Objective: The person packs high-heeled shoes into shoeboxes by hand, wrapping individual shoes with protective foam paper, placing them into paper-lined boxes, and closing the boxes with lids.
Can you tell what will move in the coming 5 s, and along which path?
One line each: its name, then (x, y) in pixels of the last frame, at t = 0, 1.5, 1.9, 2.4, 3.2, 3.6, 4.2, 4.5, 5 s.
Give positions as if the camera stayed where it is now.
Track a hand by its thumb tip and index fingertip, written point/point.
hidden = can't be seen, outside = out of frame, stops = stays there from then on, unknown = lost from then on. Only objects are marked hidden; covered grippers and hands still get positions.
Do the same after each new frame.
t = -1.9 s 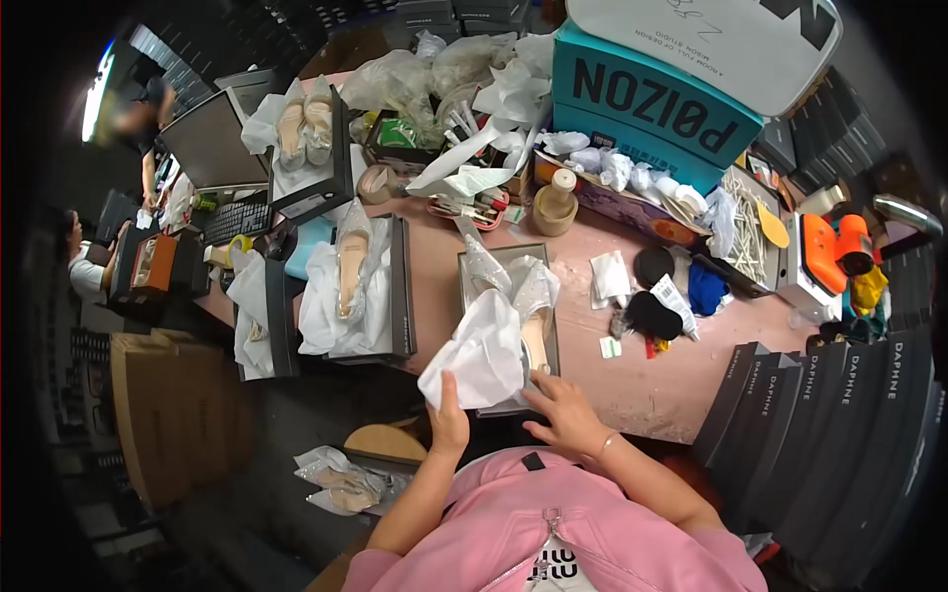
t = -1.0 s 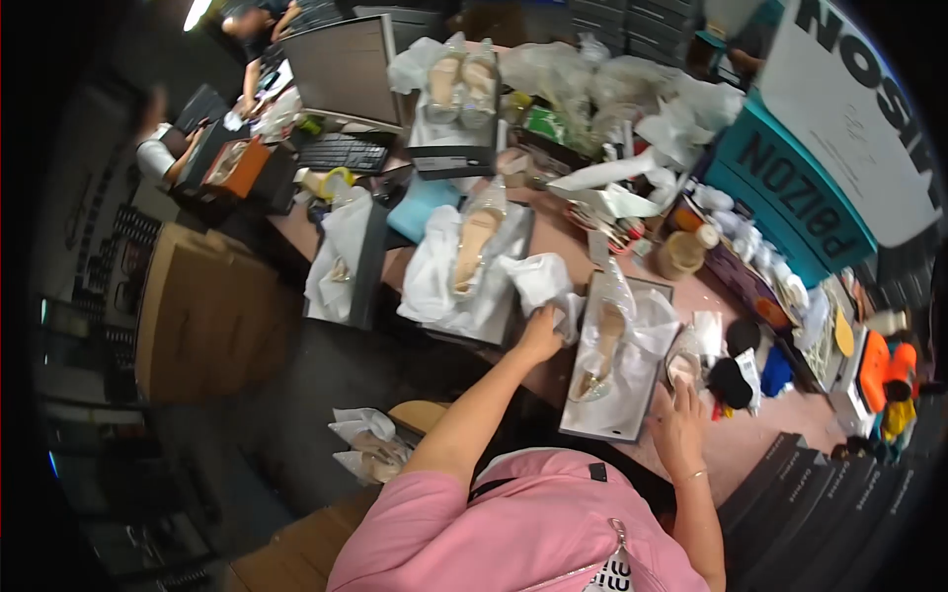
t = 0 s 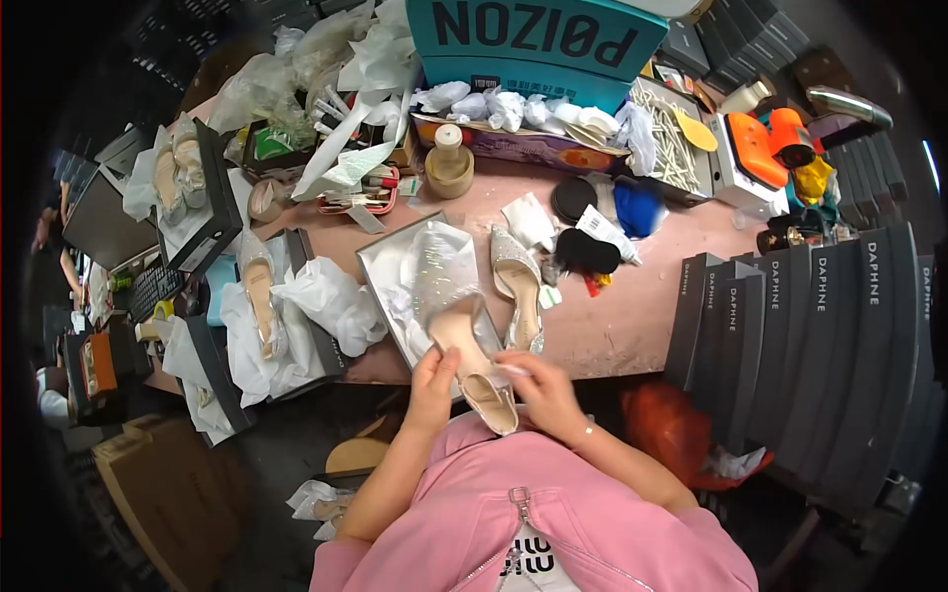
silver glitter high-heeled shoe: (462, 333) (521, 297) stops
long translucent foam sheet: hidden hidden hidden (442, 266) (397, 350) (416, 329) (417, 282) (426, 283) (436, 306)
long translucent foam sheet: hidden hidden hidden hidden (406, 356) (434, 315) (422, 251) (485, 263) (670, 247)
left hand: (451, 350)/(463, 341) (507, 341)/(501, 334) (516, 367)/(524, 335) (407, 291)/(406, 281) (361, 330)/(362, 328) (339, 391)/(343, 384) (405, 374)/(380, 343) (384, 337)/(391, 320) (459, 334)/(474, 309)
right hand: (511, 372)/(503, 363) (531, 349)/(534, 338) (517, 386)/(517, 342) (537, 404)/(542, 395) (424, 343)/(428, 308) (535, 264)/(528, 276) (411, 364)/(419, 349) (554, 284)/(545, 283) (657, 261)/(645, 254)

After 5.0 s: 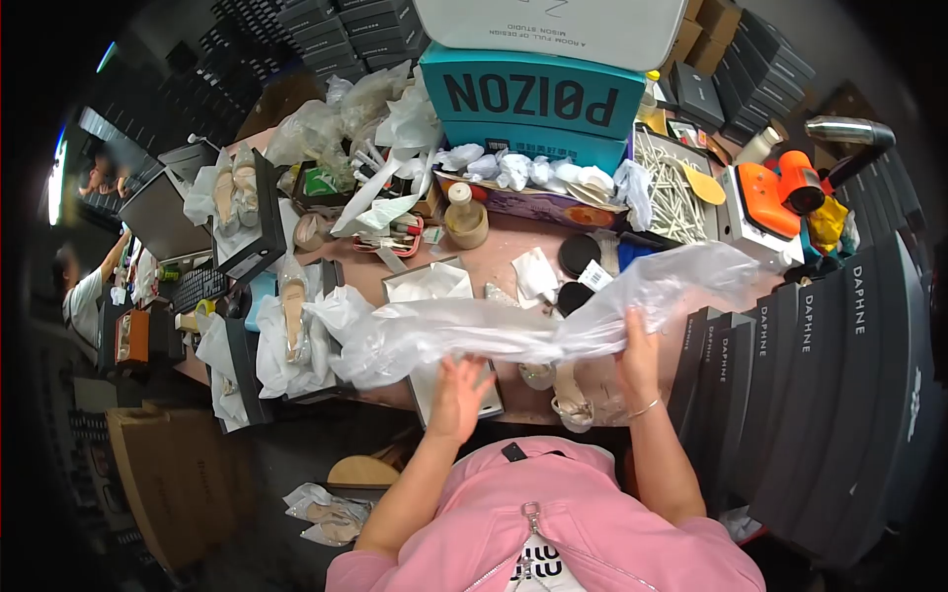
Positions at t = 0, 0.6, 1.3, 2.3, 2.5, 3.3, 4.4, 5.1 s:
silver glitter high-heeled shoe: (533, 370) (533, 370) (533, 370) (576, 334) (572, 342) (516, 342) (509, 381) (509, 381)
long translucent foam sheet: (430, 334) (379, 342) (360, 324) (405, 320) (405, 320) (405, 320) (353, 333) (368, 331)
long translucent foam sheet: (652, 296) (474, 268) (600, 289) (659, 338) stops
left hand: (444, 360)/(465, 343) (452, 350)/(473, 342) (398, 344)/(414, 340) (455, 383)/(456, 366) (469, 387)/(473, 372) (386, 356)/(354, 345) (363, 369)/(367, 352) (339, 316)/(353, 303)
right hand: (635, 309)/(626, 302) (515, 385)/(512, 380) (614, 326)/(603, 327) (623, 385)/(589, 358) (617, 400)/(581, 369) (550, 394)/(555, 384) (386, 406)/(373, 395) (385, 359)/(389, 336)

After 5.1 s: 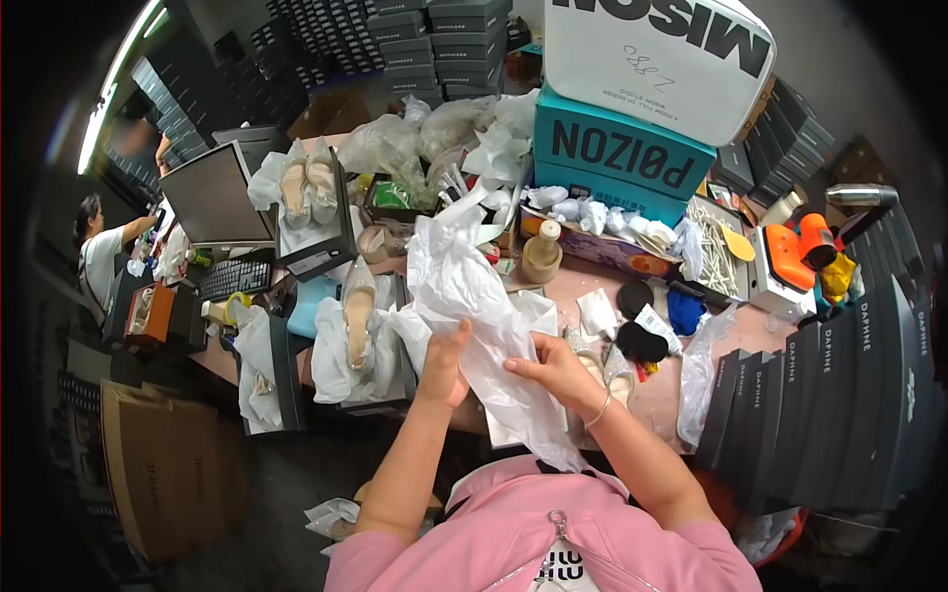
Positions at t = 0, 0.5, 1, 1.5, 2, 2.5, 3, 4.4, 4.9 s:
silver glitter high-heeled shoe: (585, 363) (585, 363) (585, 363) (585, 363) (585, 363) (585, 363) (606, 376) (615, 469) (587, 473)
long translucent foam sheet: (489, 340) (487, 332) (514, 402) (573, 437) (593, 451) (574, 457) (699, 386) (605, 399) (622, 399)
left hand: (466, 322)/(476, 312) (455, 249)/(466, 245) (538, 413)/(544, 331) (553, 419)/(552, 412) (509, 447)/(499, 440) (513, 448)/(513, 429) (602, 378)/(604, 386) (611, 453)/(613, 426) (592, 445)/(598, 424)
right hand: (506, 369)/(502, 349) (570, 438)/(568, 419) (585, 364)/(585, 357) (599, 422)/(610, 414) (678, 427)/(682, 420) (604, 454)/(600, 441) (714, 410)/(710, 404) (661, 422)/(653, 419) (634, 413)/(622, 370)

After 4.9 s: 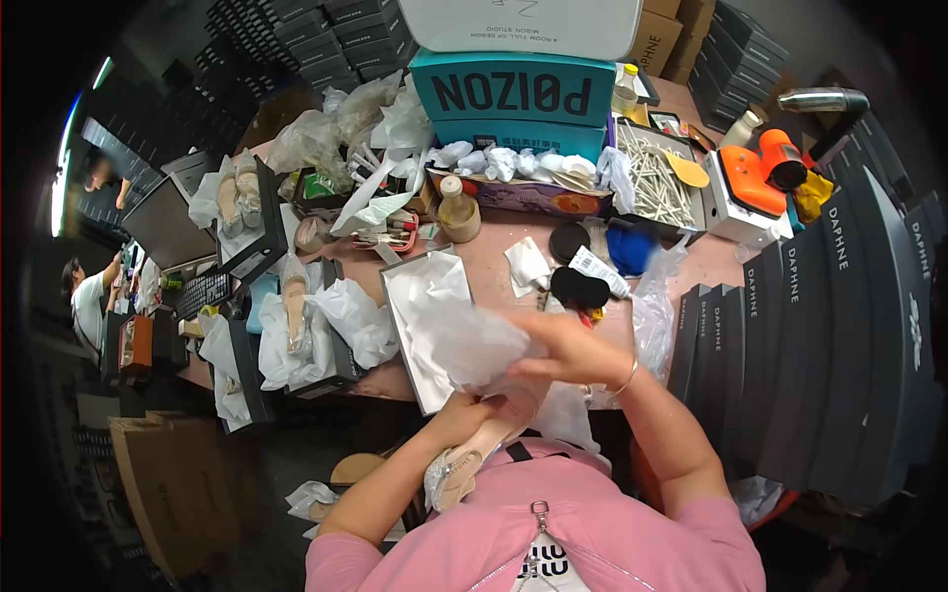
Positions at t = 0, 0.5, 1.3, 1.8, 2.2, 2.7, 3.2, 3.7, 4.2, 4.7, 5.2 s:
silver glitter high-heeled shoe: (486, 437) (477, 423) (477, 387) (492, 385) (491, 390) (494, 393) (492, 391) (450, 319) stops
long translucent foam sheet: (489, 352) (522, 382) (500, 368) (495, 362) (486, 350) (484, 339) (477, 340) (432, 288) stops
long translucent foam sheet: (655, 311) (655, 311) (655, 311) (655, 311) (655, 311) (655, 311) (655, 311) (654, 312) (574, 309) (510, 417) (548, 402)
left hand: (503, 405)/(512, 382) (490, 397)/(487, 364) (473, 355)/(456, 325) (487, 370)/(465, 332) (480, 366)/(465, 332) (479, 362)/(466, 334) (482, 357)/(459, 326) (456, 322)/(442, 292) (545, 328)/(552, 326) (453, 409)/(457, 397) (478, 356)/(482, 351)
right hand: (518, 368)/(494, 319) (510, 425)/(507, 413) (484, 339)/(490, 338) (519, 412)/(509, 378) (507, 387)/(502, 365) (496, 364)/(497, 328) (495, 367)/(492, 327) (653, 340)/(682, 325) (551, 397)/(551, 384) (575, 416)/(573, 407) (627, 409)/(635, 371)

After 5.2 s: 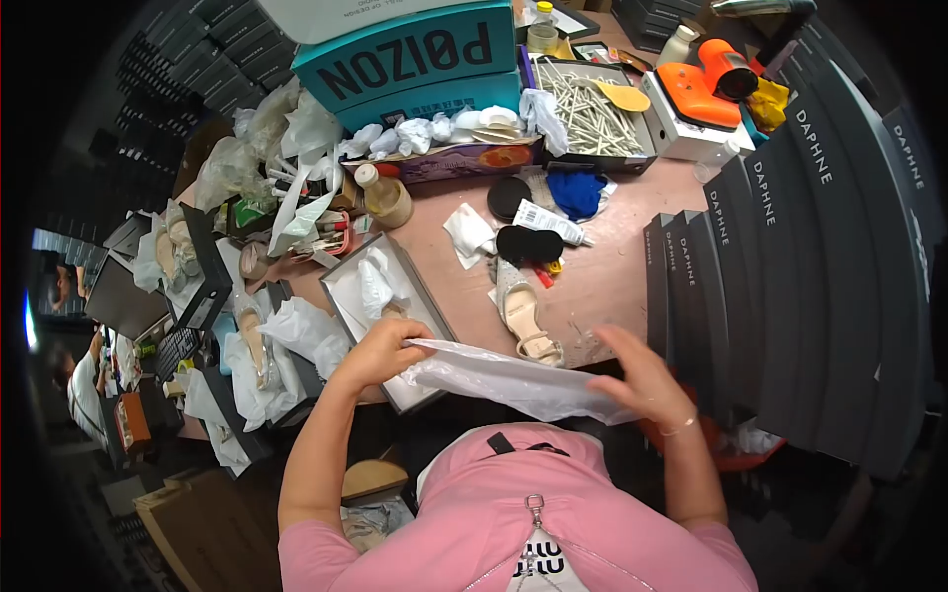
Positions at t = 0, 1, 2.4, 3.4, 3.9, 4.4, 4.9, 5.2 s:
silver glitter high-heeled shoe: (524, 315) (528, 322) (484, 433) (453, 425) (435, 425) (467, 385) (457, 390) (458, 390)
long translucent foam sheet: (511, 382) (604, 289) (476, 378) (483, 391) (471, 380) (452, 344) (446, 357) (440, 342)
left hand: (426, 350)/(430, 343) (529, 337)/(540, 333) (492, 407)/(502, 399) (470, 393)/(469, 352) (444, 393)/(434, 347) (441, 357)/(441, 327) (453, 361)/(435, 322) (454, 363)/(435, 318)
right hand: (598, 374)/(599, 331) (636, 304)/(638, 298) (577, 367)/(568, 358) (516, 347)/(515, 324) (522, 350)/(531, 347) (458, 378)/(460, 370) (475, 392)/(466, 382) (466, 352)/(459, 310)

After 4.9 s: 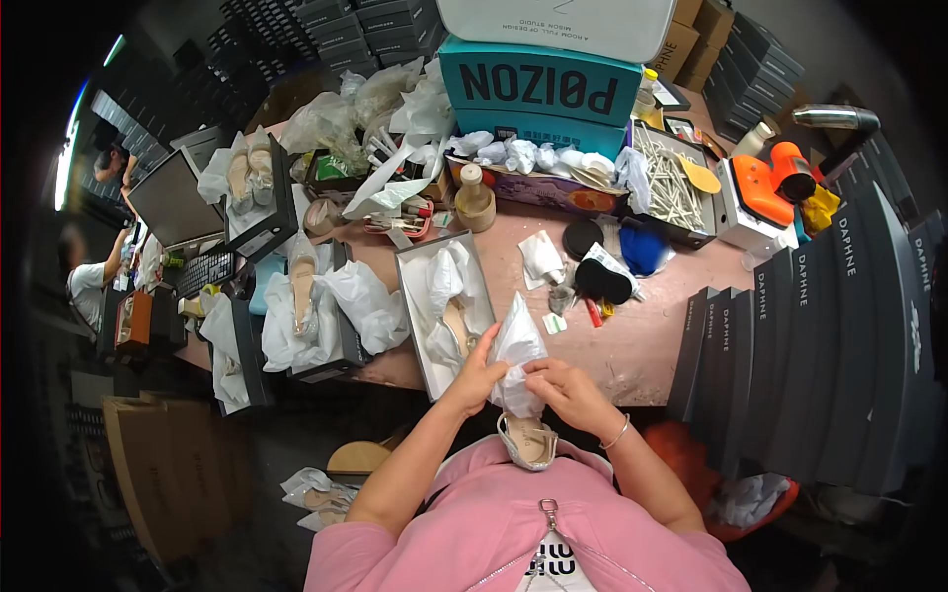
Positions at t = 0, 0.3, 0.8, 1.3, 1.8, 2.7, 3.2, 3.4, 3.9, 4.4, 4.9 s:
silver glitter high-heeled shoe: (520, 385) (523, 383) (530, 383) (532, 384) (482, 409) (483, 401) (522, 389) (523, 381) (480, 414) (536, 317) (531, 320)
silver glitter high-heeled shoe: (452, 308) (452, 308) (452, 308) (452, 308) (452, 308) (452, 308) (452, 308) (452, 308) (452, 308) (452, 308) (432, 327)
long translucent foam sheet: (444, 275) (444, 275) (444, 275) (444, 275) (444, 275) (444, 275) (444, 275) (444, 275) (444, 275) (444, 275) (410, 301)
long translucent foam sheet: (517, 352) (519, 336) (530, 328) (535, 325) (526, 374) (508, 355) (509, 333) (519, 320) (514, 371) (529, 283) (525, 287)
left hand: (511, 362)/(501, 324) (517, 362)/(507, 319) (515, 360)/(513, 323) (519, 354)/(519, 311) (519, 384)/(533, 355) (489, 374)/(500, 344) (512, 365)/(500, 317) (511, 347)/(508, 313) (503, 393)/(517, 353) (446, 331)/(429, 320) (444, 350)/(444, 344)
right hand: (532, 392)/(524, 381) (531, 355)/(541, 315) (549, 353)/(552, 312) (551, 355)/(555, 310) (557, 349)/(547, 332) (512, 394)/(520, 341) (526, 346)/(522, 308) (524, 339)/(540, 286) (535, 316)/(524, 316) (540, 391)/(539, 357) (470, 425)/(445, 364)

